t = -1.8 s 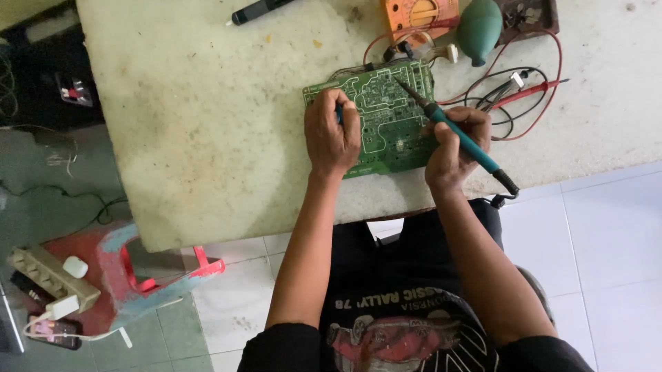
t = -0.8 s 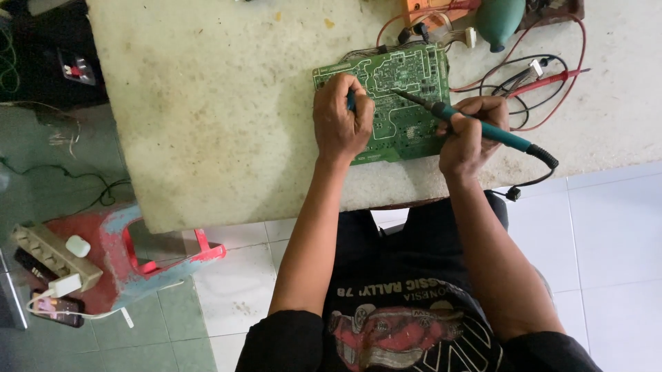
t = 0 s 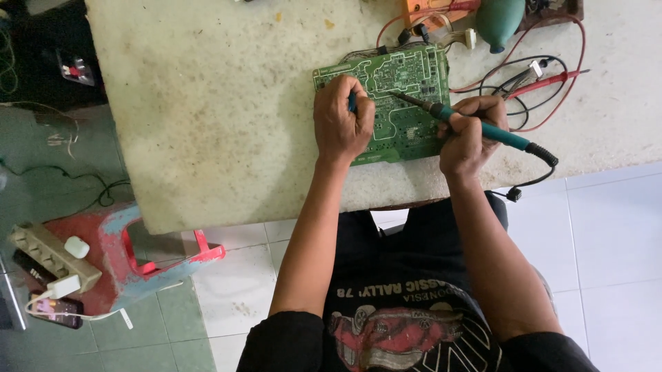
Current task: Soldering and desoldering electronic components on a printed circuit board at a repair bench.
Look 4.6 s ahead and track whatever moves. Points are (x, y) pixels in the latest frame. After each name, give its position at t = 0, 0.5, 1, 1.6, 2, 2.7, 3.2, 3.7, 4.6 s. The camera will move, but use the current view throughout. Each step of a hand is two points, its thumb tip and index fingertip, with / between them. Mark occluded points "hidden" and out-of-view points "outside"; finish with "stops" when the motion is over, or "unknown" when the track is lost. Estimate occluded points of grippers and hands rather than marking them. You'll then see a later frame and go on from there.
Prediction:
teal soldering iron: (469, 124) (456, 122) (456, 123) (454, 121) (453, 122) (446, 117) (445, 116) (443, 116) (506, 95)
blue solder wire spool: (352, 100) (342, 102) (347, 109) (349, 108) (350, 108) (348, 100) (349, 98) (349, 100) (273, 107)
left hand: (361, 94)/(361, 102) (349, 94)/(350, 99) (351, 101)/(351, 106) (355, 103)/(353, 108) (356, 105)/(354, 108) (354, 92)/(353, 95) (355, 92)/(352, 94) (353, 91)/(353, 95) (282, 98)/(286, 101)
right hand: (456, 115)/(465, 114) (436, 110)/(449, 108) (436, 110)/(449, 108) (434, 110)/(447, 109) (431, 110)/(444, 108) (427, 106)/(439, 104) (425, 106)/(437, 102) (423, 107)/(435, 102) (499, 90)/(500, 74)

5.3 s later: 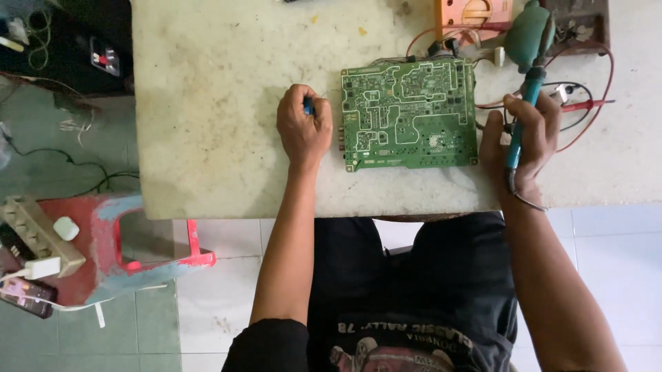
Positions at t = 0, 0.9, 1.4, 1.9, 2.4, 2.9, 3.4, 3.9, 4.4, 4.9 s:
teal soldering iron: (528, 101) (526, 102) (529, 102) (529, 102) (529, 102) (529, 99) (530, 100) outside (627, 22) (627, 22)
left hand: (314, 103)/(313, 106) (315, 103)/(314, 107) (316, 102)/(315, 107) (315, 102)/(314, 106) (316, 103)/(315, 105) (316, 103)/(315, 106) (316, 102)/(315, 106) (314, 102)/(314, 104) (319, 98)/(311, 84) (364, 155)/(339, 144)
right hand: (501, 109)/(507, 106) (503, 113)/(505, 107) (505, 112)/(506, 109) (505, 112)/(508, 108) (505, 112)/(508, 108) (506, 111)/(509, 107) (507, 112)/(508, 106) outside/(654, 44) (620, 23)/(624, 23) (443, 115)/(468, 106)

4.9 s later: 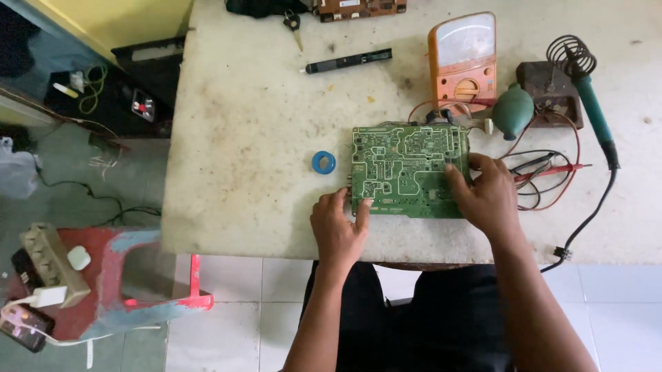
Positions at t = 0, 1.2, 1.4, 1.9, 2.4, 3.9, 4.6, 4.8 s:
green circuit board with attached wires: (410, 172) (407, 124) stops
left hand: (369, 201)/(347, 190) (356, 137)/(354, 139) stops
right hand: (441, 169)/(463, 163) (398, 164)/(414, 140) (396, 166)/(412, 133) (395, 166)/(419, 132) (395, 168)/(412, 135) (422, 157)/(460, 135) (429, 155)/(458, 132) (435, 153)/(464, 133)

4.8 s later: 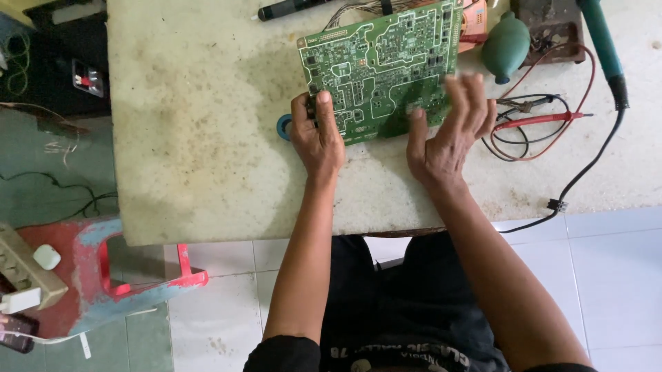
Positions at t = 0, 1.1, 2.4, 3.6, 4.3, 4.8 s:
left hand: (324, 95)/(326, 100) (340, 97)/(325, 96) (353, 105)/(324, 92) (358, 38)/outside (346, 102)/(301, 71) (347, 103)/(299, 73)
right hand: (418, 108)/(451, 80) (424, 100)/(454, 68) (424, 98)/(451, 70) (425, 109)/(428, 107) (421, 111)/(426, 93) (419, 113)/(425, 96)

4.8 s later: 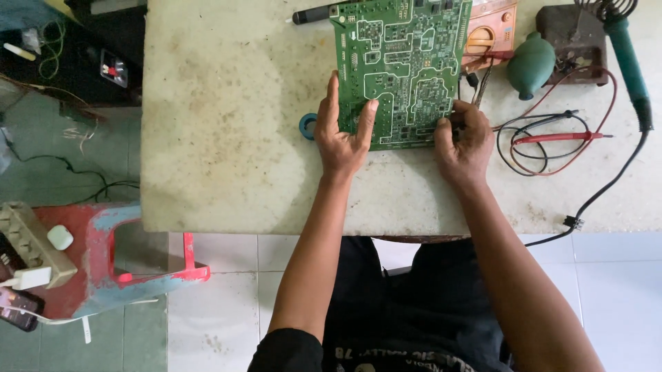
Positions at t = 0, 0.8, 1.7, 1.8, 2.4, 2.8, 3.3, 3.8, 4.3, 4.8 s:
green circuit board with attached wires: (400, 72) (399, 73) (399, 71) (398, 72) (398, 71) (398, 71) (398, 64) (401, 105) (407, 97) (402, 95)
left hand: (374, 107)/(331, 74) (375, 105)/(333, 73) (374, 103)/(333, 71) (373, 104)/(332, 71) (373, 104)/(333, 72) (373, 103)/(332, 70) (354, 84)/(320, 46) (411, 82)/(413, 32) (352, 98)/(347, 92) (340, 102)/(325, 73)
right hand: (442, 122)/(449, 106) (440, 122)/(445, 109) (441, 122)/(445, 108) (442, 122)/(446, 107) (443, 121)/(447, 107) (442, 122)/(447, 107) (429, 132)/(431, 129) (469, 121)/(484, 81) (465, 103)/(470, 70) (475, 107)/(473, 75)

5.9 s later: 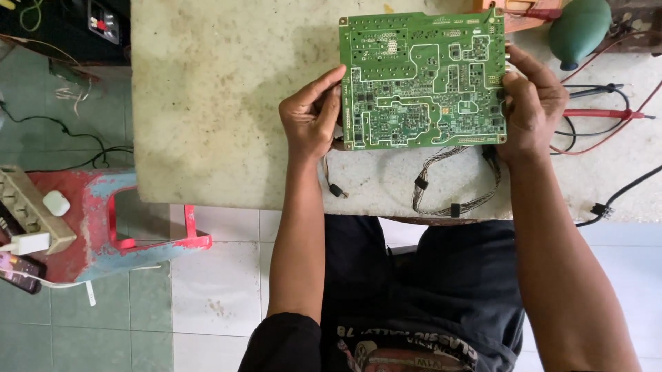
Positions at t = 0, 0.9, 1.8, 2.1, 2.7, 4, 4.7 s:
left hand: (338, 91)/(338, 71) (338, 99)/(333, 71) (338, 99)/(337, 73) (342, 100)/(336, 73) stops

